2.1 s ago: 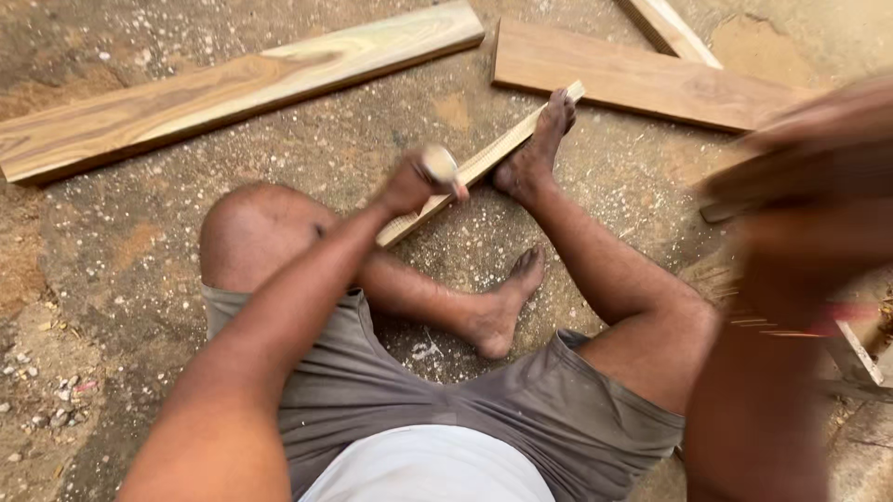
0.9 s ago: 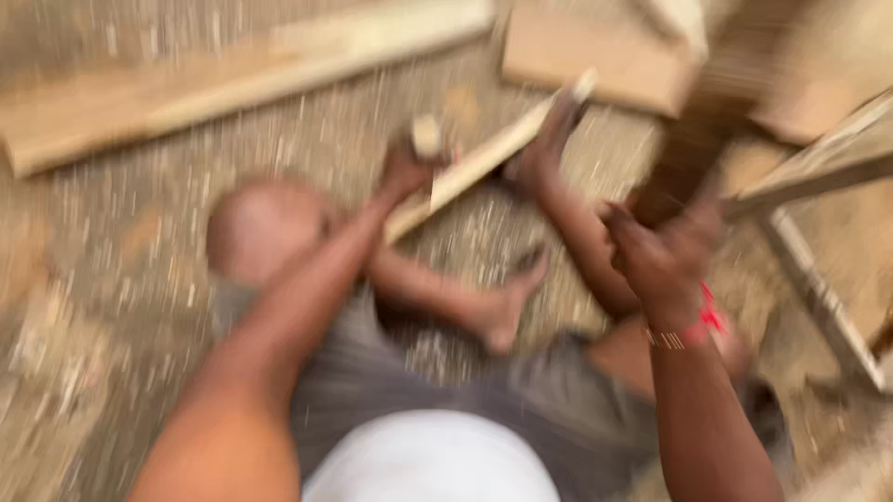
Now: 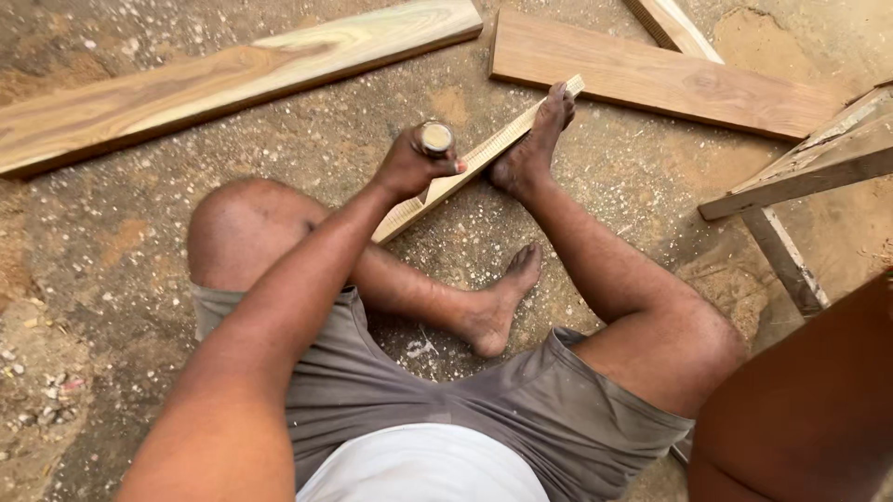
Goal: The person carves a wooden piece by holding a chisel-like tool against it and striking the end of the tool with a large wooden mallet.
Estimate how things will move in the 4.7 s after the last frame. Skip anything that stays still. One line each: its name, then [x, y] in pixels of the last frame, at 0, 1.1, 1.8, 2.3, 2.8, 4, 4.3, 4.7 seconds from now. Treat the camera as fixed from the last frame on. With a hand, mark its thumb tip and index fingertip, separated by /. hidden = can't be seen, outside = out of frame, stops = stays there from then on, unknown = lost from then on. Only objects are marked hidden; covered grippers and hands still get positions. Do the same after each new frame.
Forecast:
wooden-handled chisel: [433, 144] [426, 141] [449, 147] [435, 152] [449, 150] [461, 134] [447, 160] [470, 130]
large wooden mallet: hidden [725, 117] [845, 135] [529, 122] [792, 189] [578, 155] [535, 148] [824, 210]
left hand: [474, 177]/[462, 162] [461, 158]/[454, 144] [477, 165]/[464, 152] [466, 159]/[456, 142] [478, 169]/[468, 155] [495, 164]/[486, 150] [483, 172]/[468, 161] [500, 152]/[489, 136]
right hand: [564, 75]/[561, 89] [618, 203]/[631, 206] [584, 112]/[599, 100] [547, 219]/[616, 160] [546, 108]/[556, 109] [555, 86]/[551, 91] [551, 224]/[568, 193] [723, 210]/[765, 200]

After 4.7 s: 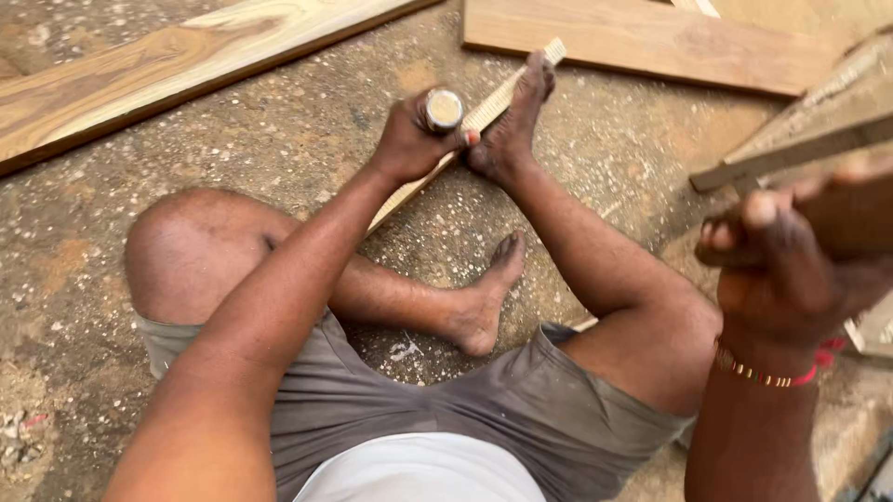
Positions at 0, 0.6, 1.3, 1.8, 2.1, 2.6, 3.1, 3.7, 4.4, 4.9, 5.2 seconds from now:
wooden-handled chisel: [440, 113] [436, 124] [439, 123] [426, 109] [445, 116] [444, 118] [450, 128] [422, 137] [448, 121] [431, 114] [430, 128]
large wooden mallet: [854, 212] [640, 156] [836, 202] [645, 95] [653, 105] [613, 127] [653, 111] [550, 92] [621, 124] [869, 89] [514, 113]
left hand: [475, 136]/[462, 118] [473, 142]/[457, 122] [475, 148]/[460, 137] [470, 124]/[451, 117] [485, 138]/[469, 94] [483, 137]/[469, 116] [488, 144]/[476, 127] [467, 148]/[446, 144] [482, 137]/[470, 123] [475, 137]/[454, 132] [468, 138]/[455, 126]
right hand: [732, 209]/[782, 198] [540, 280]/[561, 269] [475, 60]/[541, 20] [583, 224]/[621, 186] [572, 233]/[601, 214] [554, 243]/[581, 220] [564, 229]/[593, 203] [569, 207]/[597, 171] [556, 231]/[591, 204] [492, 55]/[554, 3] [558, 209]/[583, 163]

